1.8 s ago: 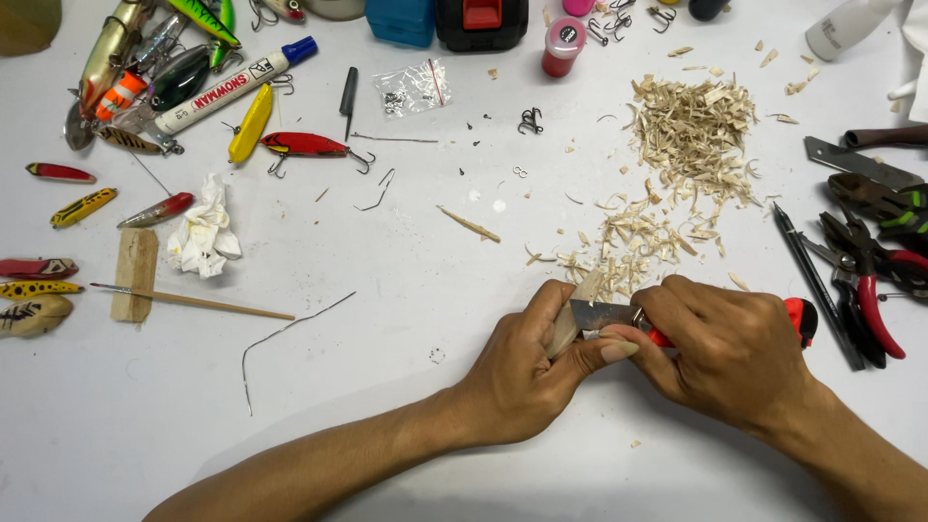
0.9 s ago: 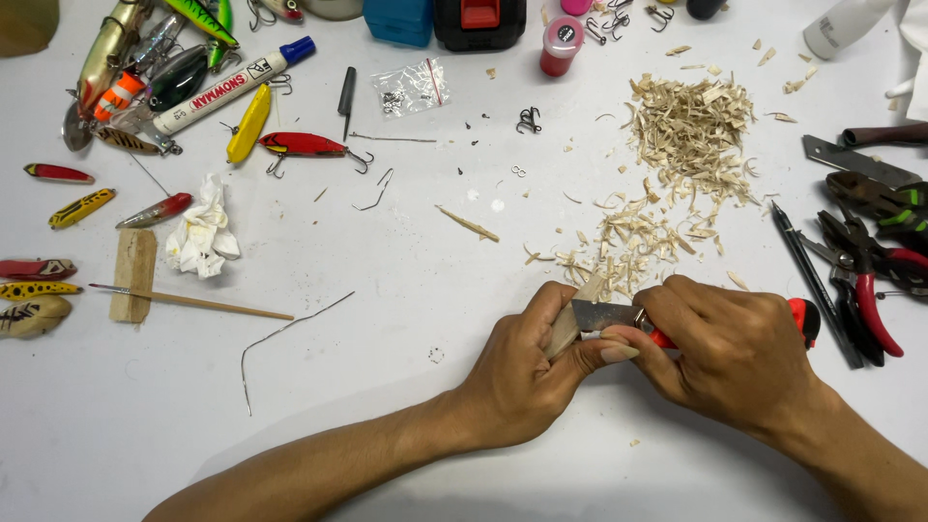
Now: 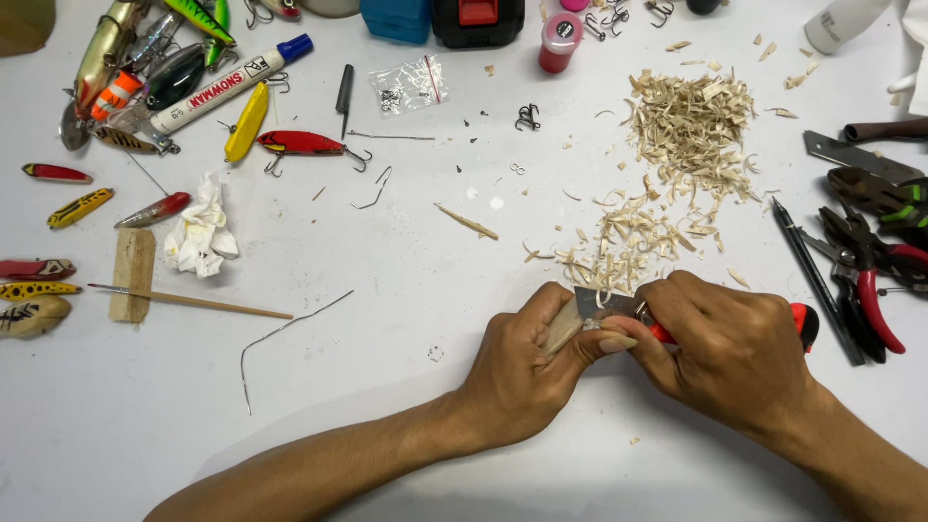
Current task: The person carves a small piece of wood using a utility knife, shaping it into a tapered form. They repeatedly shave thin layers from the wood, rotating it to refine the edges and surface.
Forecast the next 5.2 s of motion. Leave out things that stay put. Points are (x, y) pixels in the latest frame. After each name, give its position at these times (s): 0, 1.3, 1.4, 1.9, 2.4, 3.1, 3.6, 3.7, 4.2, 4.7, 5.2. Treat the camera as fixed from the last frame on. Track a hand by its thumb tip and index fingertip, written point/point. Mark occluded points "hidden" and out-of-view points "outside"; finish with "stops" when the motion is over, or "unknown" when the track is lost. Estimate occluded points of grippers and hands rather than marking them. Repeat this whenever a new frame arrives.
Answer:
small tapered wood piece: (566, 322) (564, 317) (563, 318) (563, 317) (559, 304) (562, 307) (567, 305) (567, 305) (569, 307) (565, 315) (564, 316)
red utility knife: (666, 328) (663, 329) (664, 328) (684, 310) (695, 270) (703, 299) (654, 336) stops
left hand: (614, 339)/(579, 333) (631, 351)/(559, 342) (633, 351)/(549, 342) (625, 326)/(546, 344) (628, 368)/(545, 329) (616, 371)/(567, 330) (636, 381)/(610, 330) (636, 380)/(614, 331) (638, 381)/(606, 336) (643, 376)/(629, 357) (642, 376)/(638, 370)
right hand: (610, 320)/(665, 326) (610, 323)/(661, 326) (609, 322)/(665, 326) (626, 301)/(679, 317) (666, 270)/(661, 197) (673, 292)/(652, 249) (605, 333)/(621, 303) (605, 335)/(619, 303) (604, 339)/(625, 308) (609, 333)/(636, 315) (605, 337)/(631, 316)

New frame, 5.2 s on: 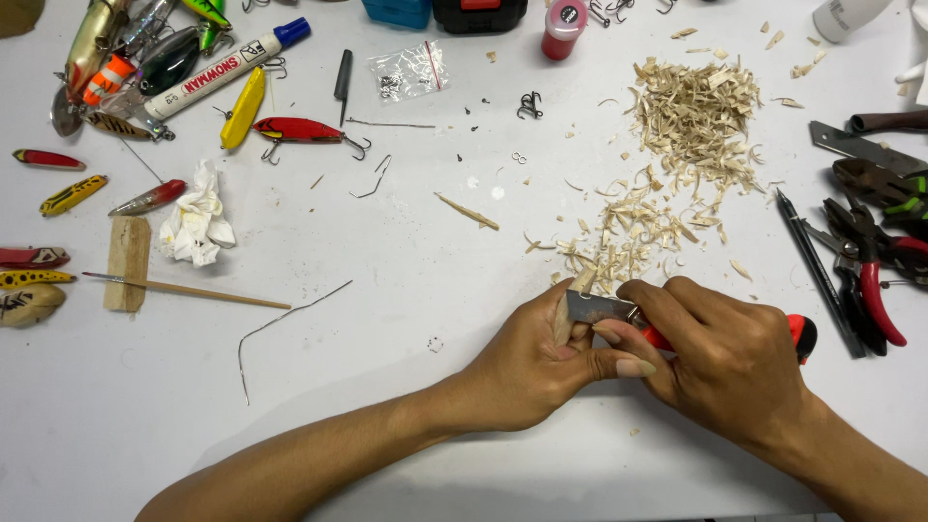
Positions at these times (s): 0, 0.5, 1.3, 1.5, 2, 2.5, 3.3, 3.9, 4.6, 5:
small tapered wood piece: (566, 306) (564, 311) (567, 303) (565, 302) (576, 287) (561, 298) (573, 311) (572, 319) (568, 315) (560, 305)
red utility knife: (660, 331) (658, 331) (708, 274) (717, 298) (709, 292) (688, 309) (666, 325) (669, 325) (682, 311) (683, 271)
left hand: (644, 366)/(640, 360) (644, 361)/(643, 364) (646, 345)/(551, 339) (643, 343)/(549, 336) (606, 303)/(613, 312) (620, 357)/(581, 326) (635, 364)/(596, 342) (639, 356)/(565, 353) (636, 343)/(549, 351) (618, 333)/(547, 342)
right hand: (606, 327)/(633, 307) (608, 319)/(625, 300) (677, 268)/(696, 179) (689, 250)/(662, 186) (680, 284)/(657, 241) (639, 313)/(643, 282) (610, 330)/(635, 305) (611, 326)/(640, 303) (615, 314)/(653, 302) (662, 272)/(662, 186)

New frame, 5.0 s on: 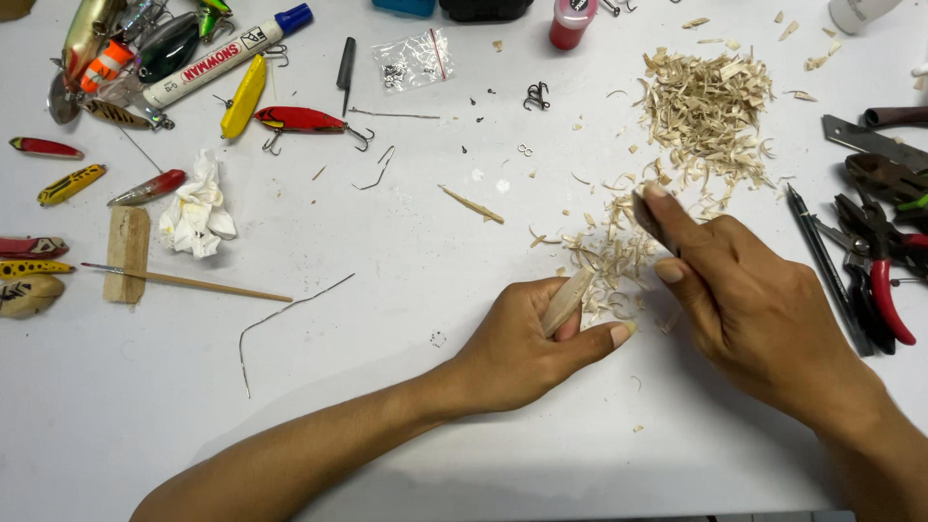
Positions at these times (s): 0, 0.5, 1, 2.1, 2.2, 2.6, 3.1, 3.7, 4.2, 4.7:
small tapered wood piece: (566, 302) (568, 299) (572, 302) (574, 295) (573, 293) (574, 288) (596, 251) (586, 241) (577, 252) (576, 279)
red utility knife: (692, 268) (671, 320) (664, 324) (747, 255) (749, 259) (679, 254) (739, 244) (724, 262) (724, 266) (713, 289)
left hand: (624, 331)/(552, 339) (627, 359)/(562, 333) (649, 361)/(646, 357) (604, 308)/(565, 325) (604, 307)/(575, 325) (604, 309)/(578, 316) (492, 195)/(572, 222) (570, 267)/(570, 227) (561, 260)/(565, 247) (570, 288)/(584, 260)
right hand: (669, 269)/(672, 181) (631, 316)/(620, 270) (616, 322)/(618, 286) (698, 238)/(719, 156) (695, 248)/(688, 184) (606, 252)/(600, 264) (655, 242)/(648, 235) (651, 253)/(655, 242) (668, 246)/(629, 256) (688, 254)/(620, 271)

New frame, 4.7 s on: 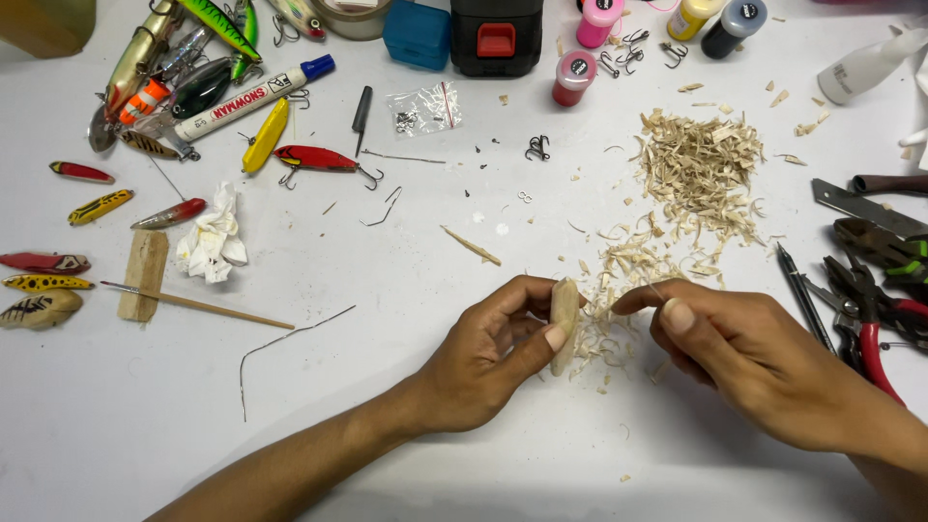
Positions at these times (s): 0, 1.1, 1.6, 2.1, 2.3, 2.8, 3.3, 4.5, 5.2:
small tapered wood piece: (564, 323) (525, 324) (518, 324) (530, 315) (529, 312) (536, 315) (575, 321) (622, 317) (636, 333)
red utility knife: (696, 341) (720, 344) (714, 338) (705, 340) (701, 340) (694, 342) (695, 348) (760, 333) (763, 324)
left hand: (558, 333)/(574, 305) (501, 300)/(582, 296) (496, 258)/(605, 302) (527, 269)/(551, 306) (521, 267)/(557, 300) (523, 267)/(552, 288) (544, 287)/(557, 289) (572, 322)/(592, 293) (588, 347)/(604, 331)
right hand: (671, 306)/(610, 316) (686, 345)/(666, 285) (679, 344)/(679, 282) (666, 348)/(667, 281) (665, 351)/(662, 284) (656, 354)/(653, 288) (654, 364)/(649, 292) (680, 338)/(665, 327) (693, 312)/(674, 305)

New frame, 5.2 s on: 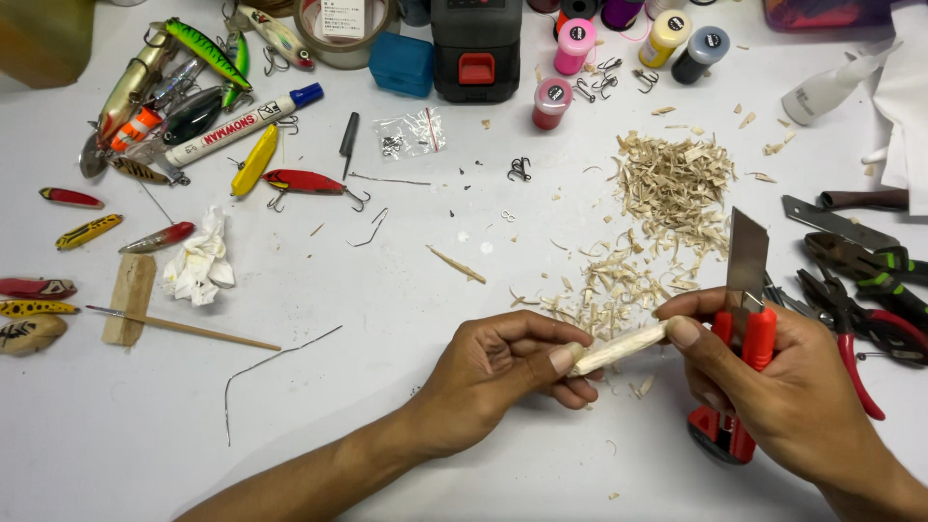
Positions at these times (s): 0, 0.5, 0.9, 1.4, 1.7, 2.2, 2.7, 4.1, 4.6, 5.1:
small tapered wood piece: (619, 348) (612, 345) (599, 337) (565, 349) (564, 364) (591, 363) (586, 329) (583, 338) (581, 353) (580, 347)
red utility knife: (741, 336) (741, 338) (728, 353) (713, 386) (703, 366) (693, 330) (700, 334) (662, 377) (677, 369) (668, 372)
left hand: (571, 362)/(587, 346) (558, 333)/(585, 339) (552, 338)/(571, 312) (538, 308)/(562, 301) (555, 323)/(570, 311) (591, 335)/(587, 319) (572, 344)/(589, 329) (563, 361)/(580, 325) stops
right hand: (674, 326)/(656, 319) (676, 330)/(664, 332) (661, 350)/(654, 358) (670, 383)/(612, 371) (641, 363)/(611, 344) (617, 336)/(602, 307) (715, 329)/(636, 293) (612, 376)/(644, 364) (631, 362)/(656, 349) (618, 366)/(655, 362)

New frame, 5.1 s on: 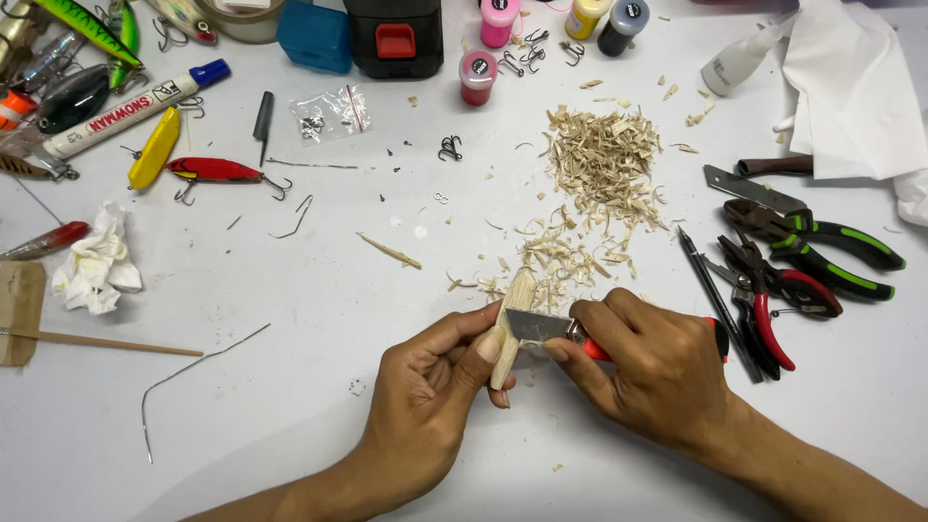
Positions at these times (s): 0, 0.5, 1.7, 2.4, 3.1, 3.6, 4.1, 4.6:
red utility knife: (599, 344) (604, 338) (646, 289) (597, 359) (598, 356) (599, 359) (612, 347) (608, 345)
left hand: (493, 347)/(513, 308) (498, 347)/(513, 306) (492, 341)/(506, 295) (494, 334)/(520, 310) (495, 343)/(516, 317) (497, 343)/(518, 320) (501, 349)/(530, 330) (500, 347)/(527, 322)
right hand: (551, 342)/(587, 335) (561, 339)/(583, 320) (624, 288)/(630, 208) (548, 361)/(571, 334) (548, 359)/(576, 337) (547, 363)/(576, 340) (559, 346)/(586, 331) (558, 344)/(589, 330)

